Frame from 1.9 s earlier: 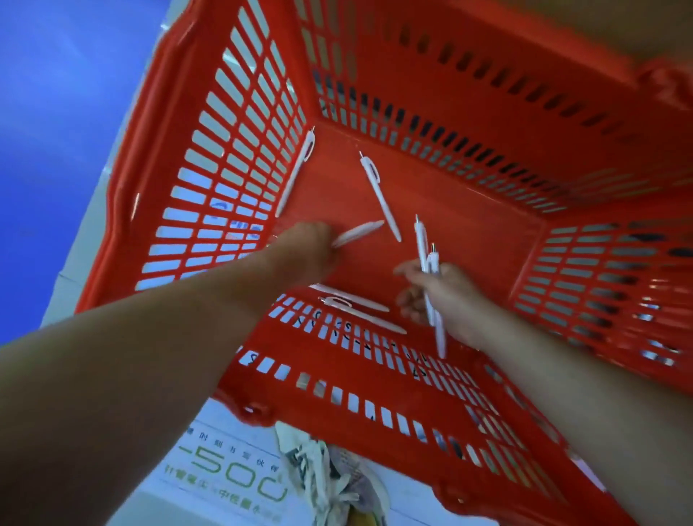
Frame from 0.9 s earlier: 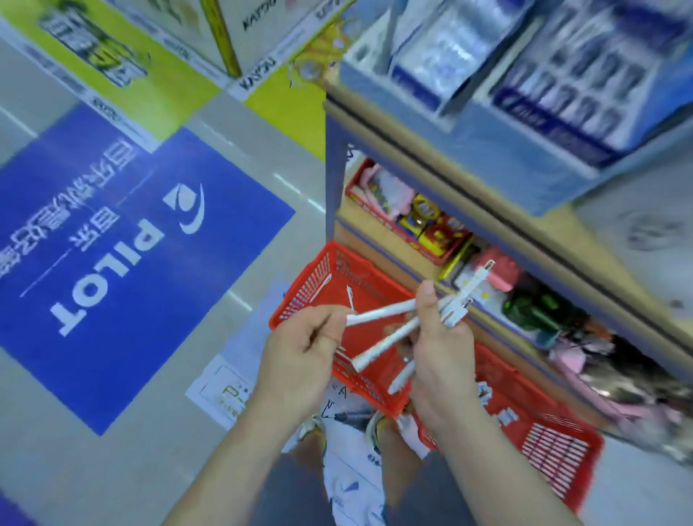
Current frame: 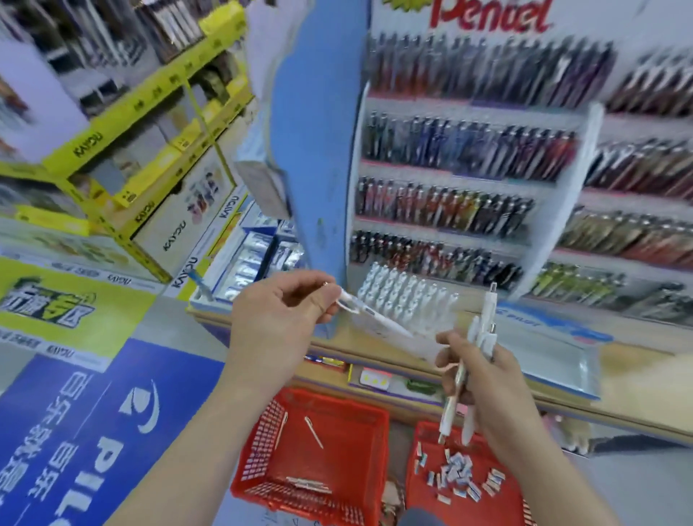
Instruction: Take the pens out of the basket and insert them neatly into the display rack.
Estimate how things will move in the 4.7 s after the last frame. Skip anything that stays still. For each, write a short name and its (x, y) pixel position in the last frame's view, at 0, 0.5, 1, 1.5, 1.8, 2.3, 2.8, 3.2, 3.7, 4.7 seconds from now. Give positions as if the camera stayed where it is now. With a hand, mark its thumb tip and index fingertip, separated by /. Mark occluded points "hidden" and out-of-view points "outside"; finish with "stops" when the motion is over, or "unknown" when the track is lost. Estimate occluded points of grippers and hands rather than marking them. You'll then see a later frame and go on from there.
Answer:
white retractable pen: (374, 314) (414, 289) (422, 296) (424, 302) hidden hidden hidden hidden hidden hidden
white retractable pen: (453, 399) (454, 375) (456, 373) (457, 362) (470, 348) (475, 314) (410, 294) hidden hidden hidden
white retractable pen: (486, 323) (480, 324) (485, 324) (491, 323) (511, 318) (533, 303) (509, 316) (501, 317) (496, 312) (446, 279)
white retractable pen: (474, 393) (472, 373) (474, 374) (472, 371) (489, 366) (509, 354) (505, 362) (507, 363) (509, 356) (520, 355)
left hand: (334, 287)/(338, 284) (421, 278)/(420, 281) (431, 286)/(426, 290) (432, 297)/(425, 296) (436, 297)/(428, 292) (445, 321)/(447, 312) (410, 282)/(411, 278) (422, 304)/(418, 304) (419, 320)/(418, 321) (432, 262)/(441, 254)
right hand: (447, 334)/(437, 341) (443, 338)/(453, 338) (443, 342)/(456, 337) (460, 343)/(455, 333) (480, 321)/(470, 325) (486, 301)/(488, 315) (503, 307)/(481, 303) (497, 315)/(483, 310) (491, 311)/(477, 305) (514, 322)/(499, 309)

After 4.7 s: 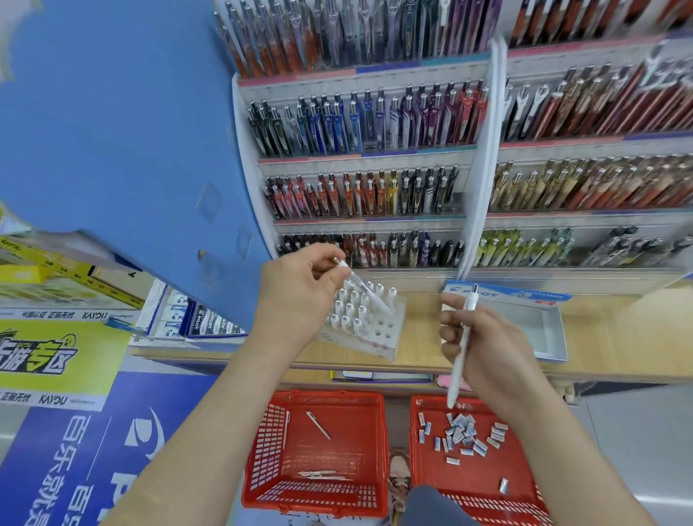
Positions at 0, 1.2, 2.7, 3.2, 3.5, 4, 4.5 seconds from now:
white retractable pen: (462, 347) (443, 335) hidden hidden hidden hidden hidden
left hand: (346, 269)/(351, 260) (382, 289)/(377, 284) (378, 307)/(374, 306) (278, 336)/(293, 323) (168, 458)/(183, 444) (250, 487)/(256, 474) (294, 432)/(292, 421)
right hand: (452, 312)/(435, 299) (438, 311)/(427, 321) (386, 345)/(398, 328) (382, 349)/(383, 356) (306, 412)/(300, 413) (303, 449)/(296, 445) (320, 433)/(321, 417)

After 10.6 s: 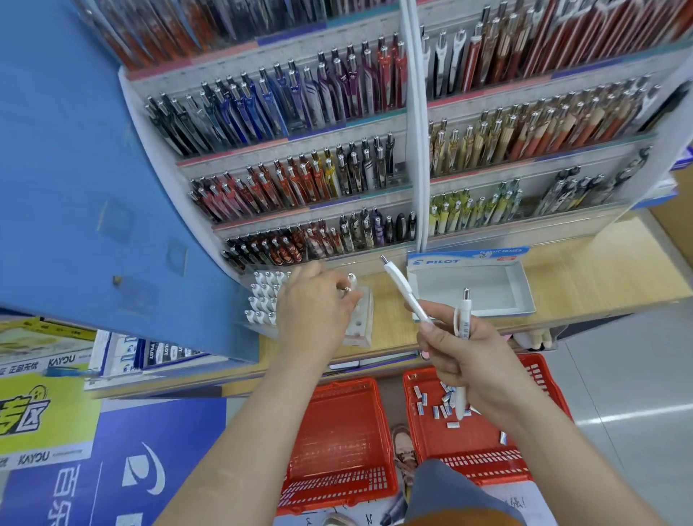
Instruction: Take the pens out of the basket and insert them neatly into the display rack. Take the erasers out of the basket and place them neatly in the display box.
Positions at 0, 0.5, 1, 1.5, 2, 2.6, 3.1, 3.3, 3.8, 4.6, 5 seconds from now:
white retractable pen: (462, 352) (445, 340) (440, 335) (431, 322) (377, 307) (335, 315) (340, 317) hidden hidden hidden hidden
white retractable pen: (412, 300) (378, 297) (341, 300) (345, 302) hidden hidden hidden hidden hidden hidden hidden
left hand: (360, 284)/(347, 282) (335, 276)/(334, 268) (342, 287)/(339, 290) (350, 297)/(346, 298) (360, 287)/(362, 282) (332, 299)/(326, 303) (344, 307)/(336, 312) (350, 310)/(341, 313) (342, 326)/(338, 300) (360, 420)/(372, 408) (424, 470)/(438, 463)
right hand: (419, 327)/(406, 306) (400, 314)/(395, 299) (430, 304)/(412, 292) (426, 311)/(405, 314) (391, 328)/(383, 313) (370, 332)/(368, 321) (361, 321)/(366, 321) (358, 319)/(364, 321) (377, 308)/(375, 304) (544, 461)/(531, 450) outside/(576, 506)

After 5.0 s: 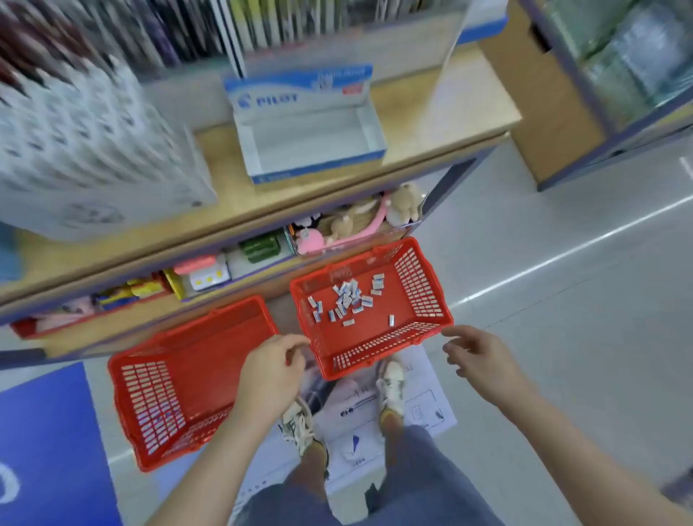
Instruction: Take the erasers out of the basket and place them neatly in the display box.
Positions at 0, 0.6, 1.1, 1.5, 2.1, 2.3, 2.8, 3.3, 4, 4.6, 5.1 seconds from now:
blue and white Pilot display box: (307, 128) (307, 128) (307, 128) (307, 128) (307, 128) (307, 128) (307, 128) (311, 126) (347, 121) (345, 107) (345, 107)
blue and white Pilot eraser: hidden hidden hidden (349, 308) (401, 272) (438, 257) (449, 185) (328, 122) (305, 127) (293, 132) (295, 122)
blue and white Pilot eraser: hidden hidden hidden (348, 302) (392, 283) (425, 271) (423, 205) (349, 183) (265, 159) (283, 146) (301, 133)
handful of Pilot erasers: hidden hidden hidden hidden (422, 288) (471, 267) (479, 207) (372, 124) (342, 110) (329, 124) (345, 128)
left hand: (297, 350)/(311, 340) (351, 318)/(350, 306) (351, 307)/(350, 294) (347, 301)/(353, 302) (411, 272)/(408, 274) (452, 263)/(452, 260) (425, 165)/(433, 185) (258, 150)/(252, 129) (287, 136)/(280, 127) (291, 128)/(283, 129) (295, 127)/(277, 92)
right hand: (452, 348)/(437, 336) (394, 311)/(390, 293) (365, 300)/(358, 291) (371, 308)/(369, 303) (408, 270)/(400, 268) (444, 250)/(447, 251) (452, 186)/(443, 165) (336, 122)/(337, 117) (307, 118)/(319, 113) (302, 131)/(309, 124) (313, 122)/(307, 134)

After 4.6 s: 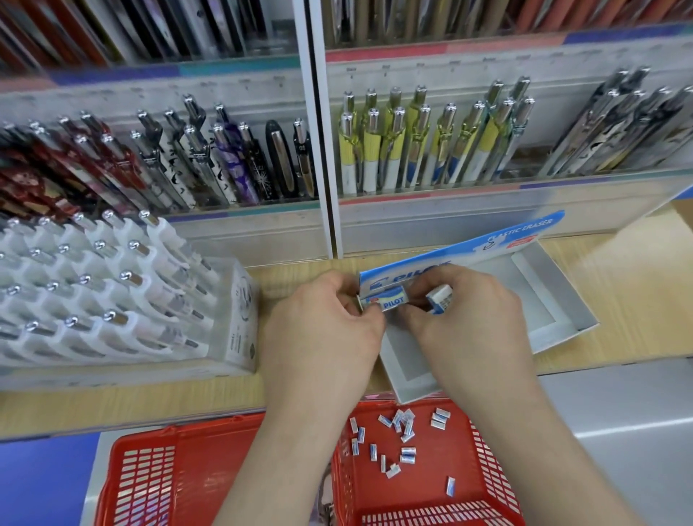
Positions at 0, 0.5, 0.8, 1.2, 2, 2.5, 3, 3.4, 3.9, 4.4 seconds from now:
blue and white Pilot eraser: (365, 352) (402, 361) (440, 343) (436, 333) (392, 318) stops
blue and white Pilot eraser: hidden (380, 416) (409, 427) hidden hidden (348, 349) (433, 347) (403, 338) (394, 334) (412, 333)
handful of Pilot erasers: (439, 298) (488, 372) (515, 362) (512, 330) (443, 302) (501, 320) (506, 353) (452, 319) (444, 311) (513, 306)
left hand: (383, 296)/(371, 299) (393, 345)/(377, 279) (457, 353)/(434, 318) (433, 347)/(433, 309) (381, 314)/(378, 309) (342, 316)/(363, 283) (419, 341)/(422, 322) (392, 326)/(398, 314) (406, 331)/(396, 310) (405, 318)/(415, 303)
right hand: (397, 297)/(409, 292) (431, 352)/(410, 348) (450, 358)/(431, 334) (441, 339)/(444, 325) (400, 301)/(403, 296) (429, 295)/(427, 304) (437, 341)/(437, 349) (405, 317)/(413, 317) (396, 314)/(417, 315) (522, 256)/(495, 249)

